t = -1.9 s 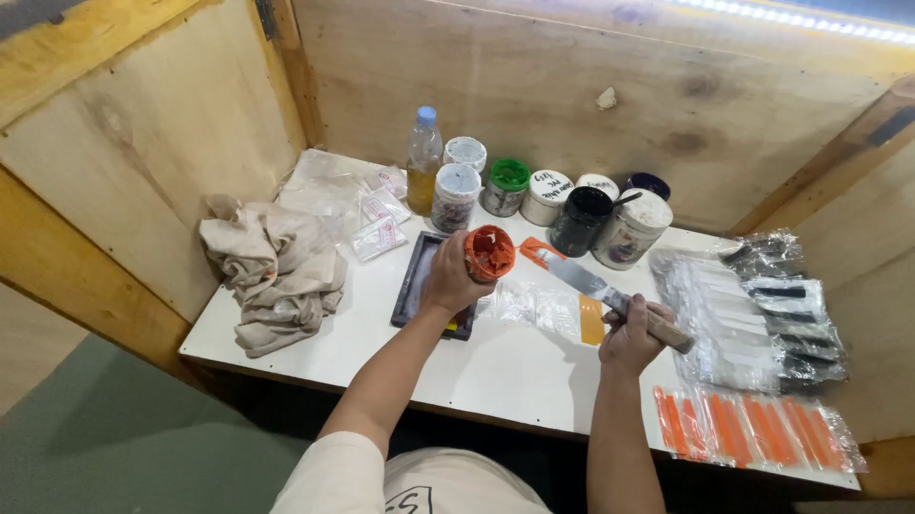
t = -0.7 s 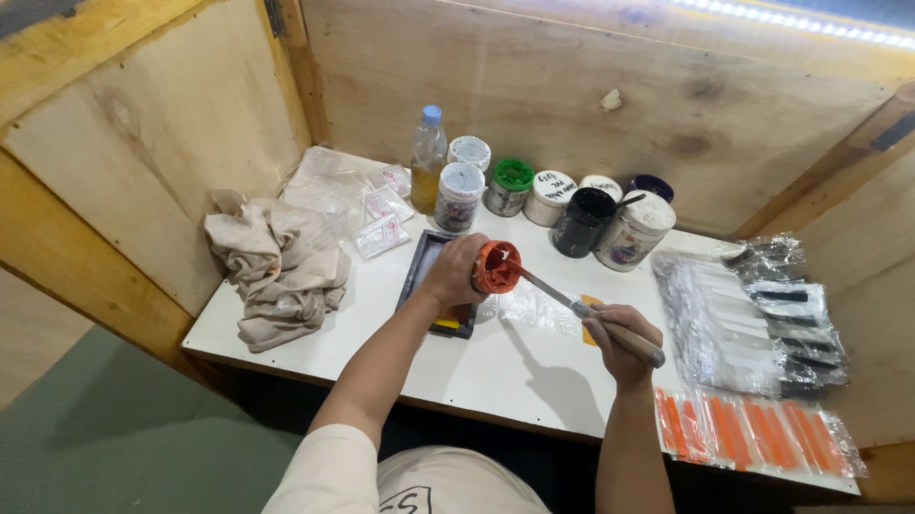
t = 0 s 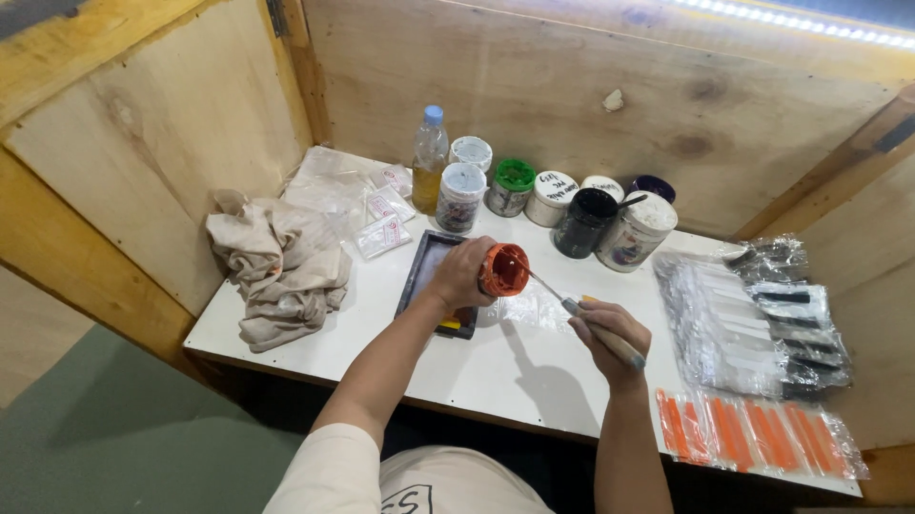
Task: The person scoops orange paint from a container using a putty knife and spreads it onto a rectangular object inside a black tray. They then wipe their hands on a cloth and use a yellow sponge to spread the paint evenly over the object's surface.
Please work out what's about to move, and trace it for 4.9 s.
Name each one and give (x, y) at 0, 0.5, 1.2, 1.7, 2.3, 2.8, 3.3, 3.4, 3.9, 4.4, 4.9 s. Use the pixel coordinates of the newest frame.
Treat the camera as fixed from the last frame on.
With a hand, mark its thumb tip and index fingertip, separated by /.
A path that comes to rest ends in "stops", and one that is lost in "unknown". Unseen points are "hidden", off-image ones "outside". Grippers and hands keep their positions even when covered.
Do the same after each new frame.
orange paint jar: (502, 270) (505, 274) (505, 259) (510, 270) (521, 271) (536, 287) (536, 296) (537, 296) (537, 295) (540, 294) (537, 304)
putty knife with wooden handle: (572, 307) (576, 308) (580, 314) (582, 311) (594, 319) (590, 345) (583, 359) (589, 360) (585, 355) (603, 360) (606, 349)
left hand: (495, 296)/(503, 248) (497, 298)/(506, 248) (497, 276)/(510, 243) (513, 299)/(505, 244) (521, 304)/(512, 252) (535, 316)/(536, 270) (528, 324)/(541, 273) (527, 325)/(542, 274) (525, 322)/(542, 274) (528, 322)/(544, 274) (518, 327)/(547, 283)
right hand: (568, 318)/(582, 321) (572, 320)/(586, 323) (600, 310)/(605, 319) (601, 313)/(610, 318) (602, 329)/(618, 329) (602, 365)/(607, 358) (587, 380)/(592, 373) (593, 378)/(597, 371) (588, 371)/(593, 365) (612, 375)/(613, 373) (610, 355)/(614, 357)

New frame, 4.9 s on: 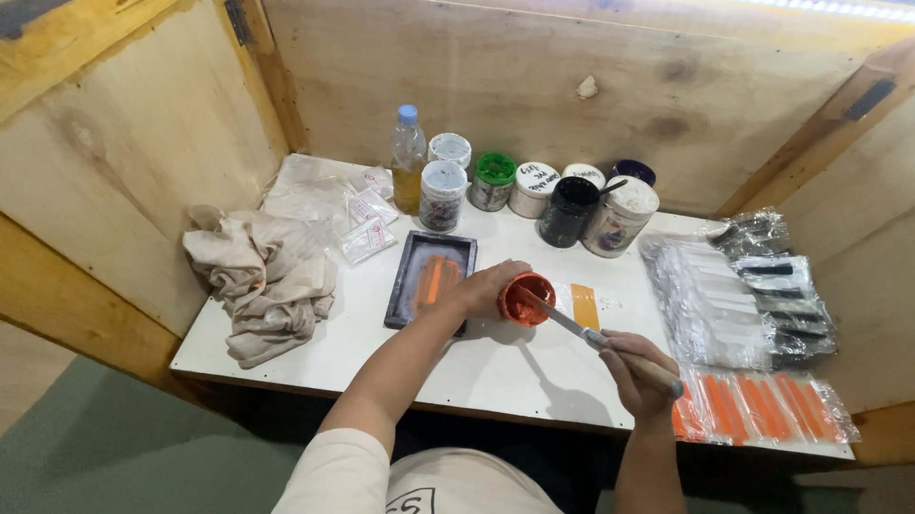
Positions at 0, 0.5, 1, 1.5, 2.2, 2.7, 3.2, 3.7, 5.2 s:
putty knife with wooden handle: (595, 338) (571, 325) (566, 327) (575, 332) (576, 346) (585, 352) (592, 341) (582, 336) (554, 325)
left hand: (508, 323)/(533, 276) (504, 325)/(533, 278) (496, 324)/(528, 279) (500, 324)/(529, 277) (506, 326)/(536, 281) (508, 325)/(539, 282) (505, 322)/(534, 282) (505, 326)/(541, 283) (503, 320)/(519, 264)
right hand: (599, 344)/(603, 346) (567, 326)/(573, 316) (562, 325)/(564, 326) (570, 331)/(578, 323) (565, 347)/(573, 341) (582, 353)/(589, 352) (585, 349)/(587, 343) (580, 345)/(581, 337) (559, 322)/(564, 322)

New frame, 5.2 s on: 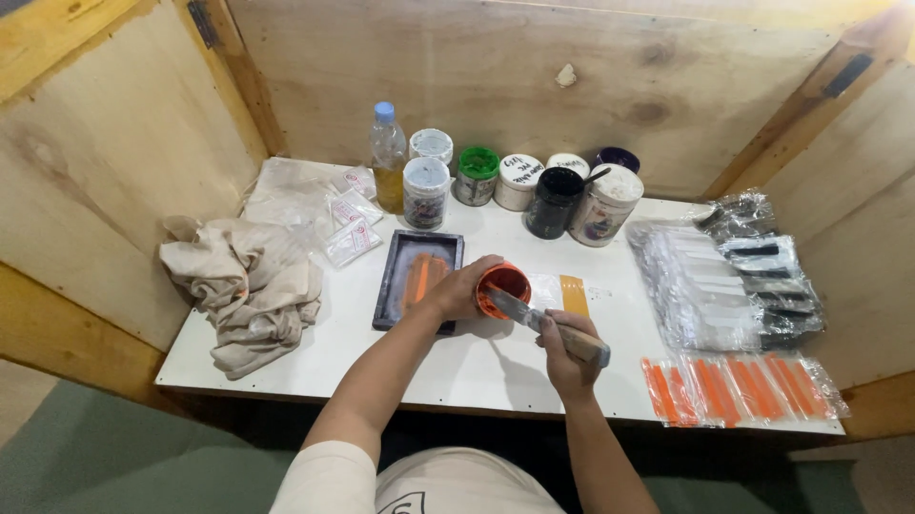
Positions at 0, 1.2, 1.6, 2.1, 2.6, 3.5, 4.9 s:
right hand: (545, 318)/(550, 318) (568, 323)/(574, 327) (543, 317)/(553, 322) (566, 322)/(578, 327) (551, 321)/(560, 326) (550, 326)/(571, 332) (539, 338)/(564, 345)

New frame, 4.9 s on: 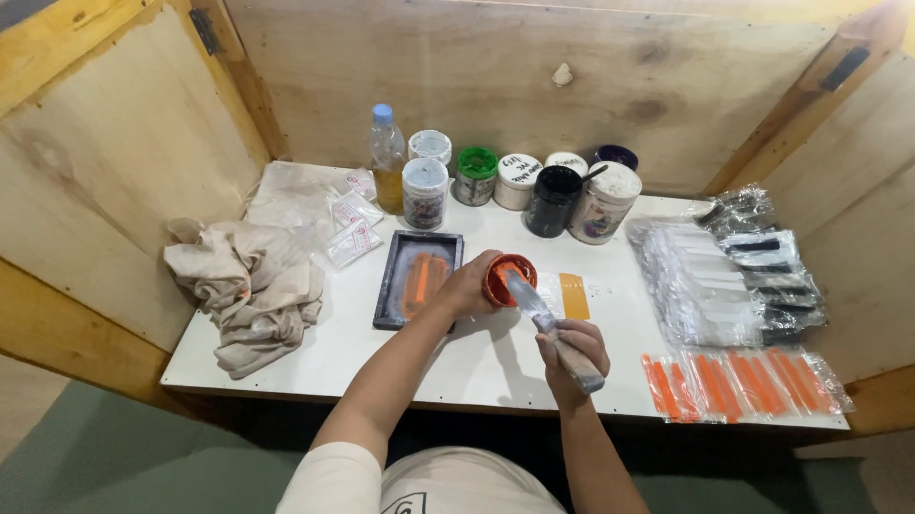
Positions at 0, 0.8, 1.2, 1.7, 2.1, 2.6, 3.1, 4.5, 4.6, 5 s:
putty knife with wooden handle: (548, 323) (577, 332) (601, 339) (606, 320) (599, 328) (602, 316) (625, 320) (587, 311) (584, 313) (582, 323)
right hand: (537, 333)/(561, 340) (585, 329)/(596, 336) (618, 337)/(630, 345) (633, 314)/(638, 323) (630, 322)/(633, 331) (642, 322)/(649, 323) (666, 323)/(674, 326) (610, 334)/(617, 325) (608, 339)/(616, 327) (610, 341)/(621, 332)

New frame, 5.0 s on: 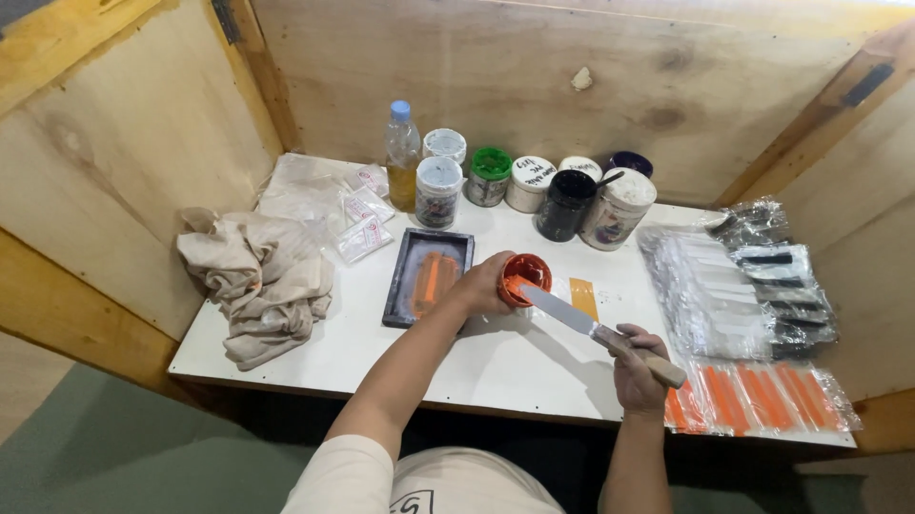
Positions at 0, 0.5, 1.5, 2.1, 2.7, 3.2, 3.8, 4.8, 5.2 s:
putty knife with wooden handle: (595, 331) (605, 337) (616, 345) (637, 344) (643, 348) (627, 356) (608, 351) (598, 339) (601, 338)
left hand: (516, 314)/(523, 266) (521, 316)/(530, 271) (522, 308)/(522, 266) (526, 313)/(524, 266) (532, 320)/(537, 275) (530, 317)/(538, 279) (528, 317)/(529, 270) stops
right hand: (623, 351)/(634, 342) (636, 362)/(643, 355) (639, 369)/(647, 370) (669, 370)/(671, 365) (665, 385)/(672, 367) (647, 385)/(646, 377) (624, 386)/(627, 369) (619, 370)/(627, 361) (621, 372)/(630, 362)

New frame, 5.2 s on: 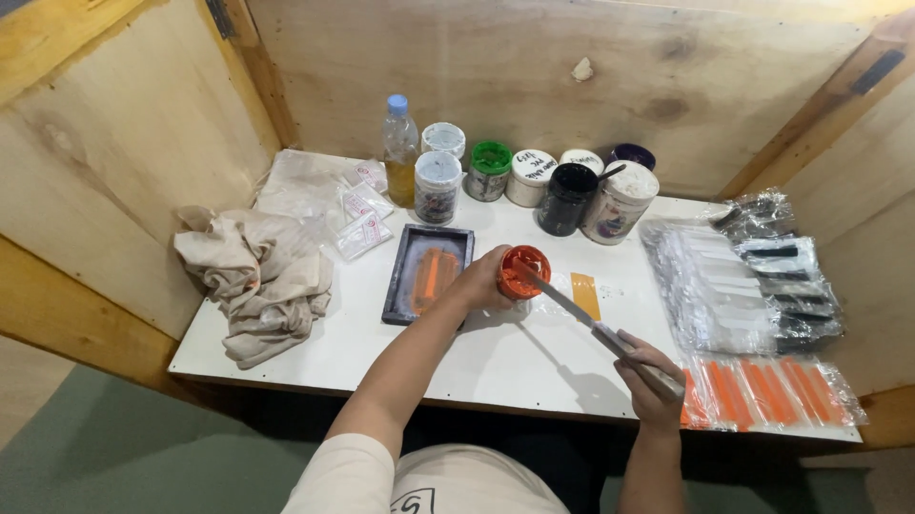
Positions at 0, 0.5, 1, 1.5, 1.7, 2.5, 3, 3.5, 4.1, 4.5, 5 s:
orange paint jar: (523, 273) (521, 273) (525, 276) (525, 276) (525, 278) (528, 279) (529, 281) (530, 281) (528, 278) (531, 243) (520, 218)
putty knife with wooden handle: (598, 330) (598, 328) (592, 332) (598, 331) (605, 332) (603, 338) (602, 337) (607, 340) (614, 334) (617, 299) (598, 265)
left hand: (518, 307)/(521, 259) (516, 306)/(519, 257) (519, 311)/(523, 263) (522, 309)/(524, 262) (520, 311)/(521, 256) (522, 311)/(525, 263) (524, 310)/(528, 265) (525, 313)/(530, 265) (526, 307)/(528, 262) (530, 280)/(527, 226) (526, 250)/(509, 202)
right hand: (618, 364)/(627, 354) (621, 362)/(627, 351) (615, 365)/(620, 352) (621, 366)/(624, 354) (630, 364)/(637, 350) (626, 369)/(631, 357) (623, 370)/(627, 358) (628, 372)/(635, 360) (657, 347)/(660, 357) (672, 316)/(667, 320) (640, 274)/(629, 274)

